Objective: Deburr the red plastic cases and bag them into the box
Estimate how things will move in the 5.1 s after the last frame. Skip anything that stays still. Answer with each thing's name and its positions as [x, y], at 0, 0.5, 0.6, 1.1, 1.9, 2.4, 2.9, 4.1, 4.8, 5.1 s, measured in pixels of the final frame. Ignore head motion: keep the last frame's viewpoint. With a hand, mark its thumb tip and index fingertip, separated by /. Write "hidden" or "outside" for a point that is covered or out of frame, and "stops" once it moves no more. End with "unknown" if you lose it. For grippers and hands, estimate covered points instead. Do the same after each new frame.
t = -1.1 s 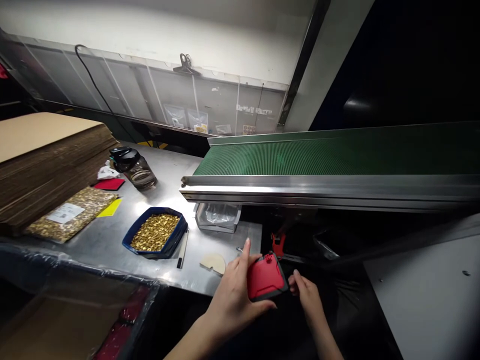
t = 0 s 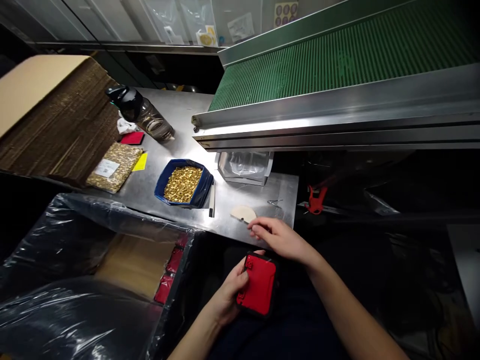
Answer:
red and black plastic cases: [257, 284] [288, 260] [287, 257] [331, 337] [324, 333] [324, 337] [322, 336] [313, 329] [306, 321] [311, 314]
small metal nail clipper: [275, 204] [275, 204] [275, 204] [275, 204] [275, 204] [275, 204] [275, 204] [275, 204] [283, 219] [319, 249]
left hand: [249, 272]/[261, 255] [299, 297]/[279, 237] [305, 289]/[280, 232] [323, 316]/[360, 334] [325, 315]/[349, 332] [325, 319]/[347, 333] [322, 314]/[343, 329] [314, 312]/[335, 312] [301, 321]/[316, 284] [317, 322]/[315, 274]
right hand: [254, 230]/[248, 230] [287, 257]/[287, 240] [289, 263]/[289, 240] [320, 261]/[310, 271] [327, 275]/[318, 292] [326, 274]/[317, 292] [331, 276]/[326, 292] [343, 270]/[334, 279] [282, 219]/[283, 217] [319, 253]/[315, 249]

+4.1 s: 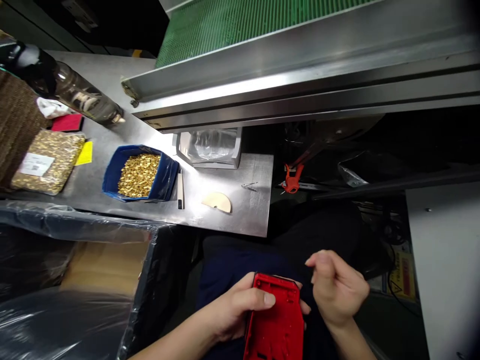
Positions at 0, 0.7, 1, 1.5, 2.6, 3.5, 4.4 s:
red and black plastic cases: [275, 318] [269, 312] [275, 303] [279, 299] [278, 307] [271, 312] [287, 311]
small metal nail clipper: [250, 187] [256, 204] [288, 232] [276, 273] [269, 270] [240, 197] [242, 195]
left hand: [275, 303]/[300, 294] [258, 319]/[283, 269] [277, 315]/[283, 259] [298, 317]/[296, 278] [286, 300]/[286, 294] [272, 308]/[279, 261] [295, 302]/[300, 256]
right hand: [309, 251]/[301, 260] [255, 205]/[256, 202] [288, 237]/[285, 233] [282, 281]/[276, 275] [285, 284]/[270, 269] [249, 208]/[251, 198] [332, 312]/[314, 291]

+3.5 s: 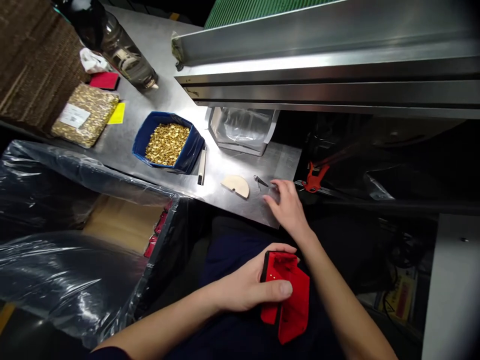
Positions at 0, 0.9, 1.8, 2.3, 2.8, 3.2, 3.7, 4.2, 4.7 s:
red and black plastic cases: [287, 295] [303, 298] [300, 326] [301, 325] [301, 322] [303, 319] stops
left hand: [294, 291]/[296, 251] [317, 291]/[319, 251] [323, 352]/[310, 327] [328, 348]/[308, 327] [331, 341]/[312, 324] [336, 338]/[324, 326] [331, 334]/[346, 327] [331, 326]/[342, 324] [328, 321]/[336, 315]
right hand: [267, 196]/[270, 186] [353, 308]/[333, 286] [310, 280]/[311, 292] [309, 281]/[309, 292] [311, 277]/[313, 287] [313, 274]/[315, 284] [315, 278]/[314, 281] [318, 275]/[317, 285] [324, 270]/[314, 260]

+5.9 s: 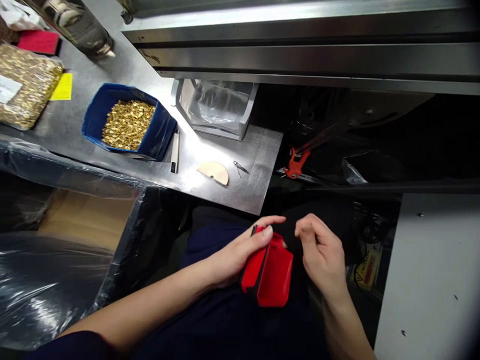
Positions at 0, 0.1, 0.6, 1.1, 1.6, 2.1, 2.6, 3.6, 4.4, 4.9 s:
red and black plastic cases: [268, 270] [265, 252] [269, 245] [272, 235] [267, 242] [266, 244] [266, 245] [263, 231] [266, 238] [270, 231]
left hand: [274, 228]/[285, 225] [263, 214]/[273, 217] [259, 204]/[274, 213] [279, 240]/[286, 218] [261, 210]/[284, 228] [268, 214]/[281, 229] [267, 227]/[281, 228] [254, 200]/[269, 205] [260, 204]/[279, 210] [285, 268]/[281, 201]
right hand: [300, 230]/[295, 243] [290, 264]/[284, 261] [271, 267]/[267, 271] [273, 250]/[264, 248] [266, 251]/[259, 253] [261, 249]/[256, 254] [263, 247]/[258, 255] [265, 246]/[258, 246] [268, 238]/[262, 241] [290, 224]/[280, 227]

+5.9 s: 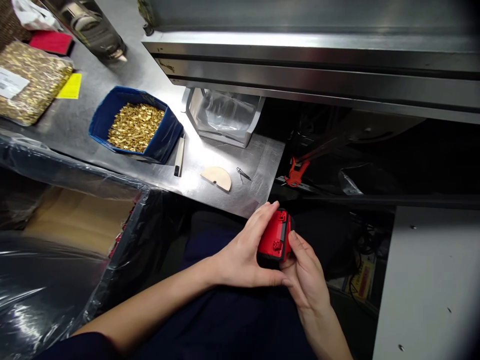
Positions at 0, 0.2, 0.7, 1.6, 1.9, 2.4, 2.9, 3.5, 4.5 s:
red and black plastic cases: [275, 238] [277, 235] [263, 248] [225, 240] [237, 240] stops
beige half-round pad: [217, 177] [217, 177] [217, 177] [245, 204] [247, 250] [245, 243] [251, 243] [249, 240] [245, 248]
left hand: [290, 292]/[278, 204] [290, 273]/[280, 201] [244, 210]/[263, 205] [218, 208]/[237, 215] [237, 208]/[252, 218] [239, 210]/[251, 221] stops
right hand: [291, 230]/[281, 229] [290, 232]/[280, 231] [278, 238]/[265, 239] [245, 213]/[243, 204] [253, 258]/[246, 247] [256, 254]/[250, 247] [257, 248]/[249, 249] [256, 245]/[249, 246] [254, 252]/[249, 249]

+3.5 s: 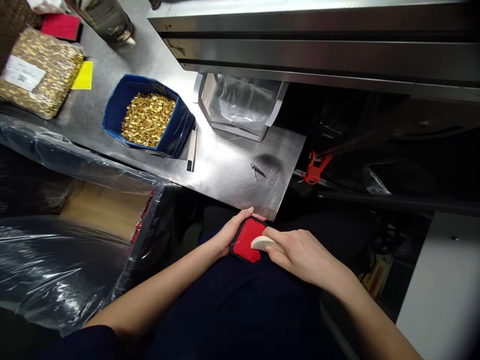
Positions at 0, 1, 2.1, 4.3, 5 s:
red and black plastic cases: [250, 240] [250, 240] [245, 238] [236, 258] [251, 242]
beige half-round pad: [263, 243] [258, 250] [250, 244] [220, 175] [220, 175]
orange air blow gun: [317, 168] [317, 168] [317, 168] hidden [286, 245]
left hand: [252, 208]/[264, 221] [252, 208]/[264, 221] [249, 207]/[260, 222] [232, 292]/[250, 223] [235, 256]/[267, 220]
right hand: [270, 247]/[262, 247] [267, 253]/[261, 249] [260, 246]/[260, 246] unknown

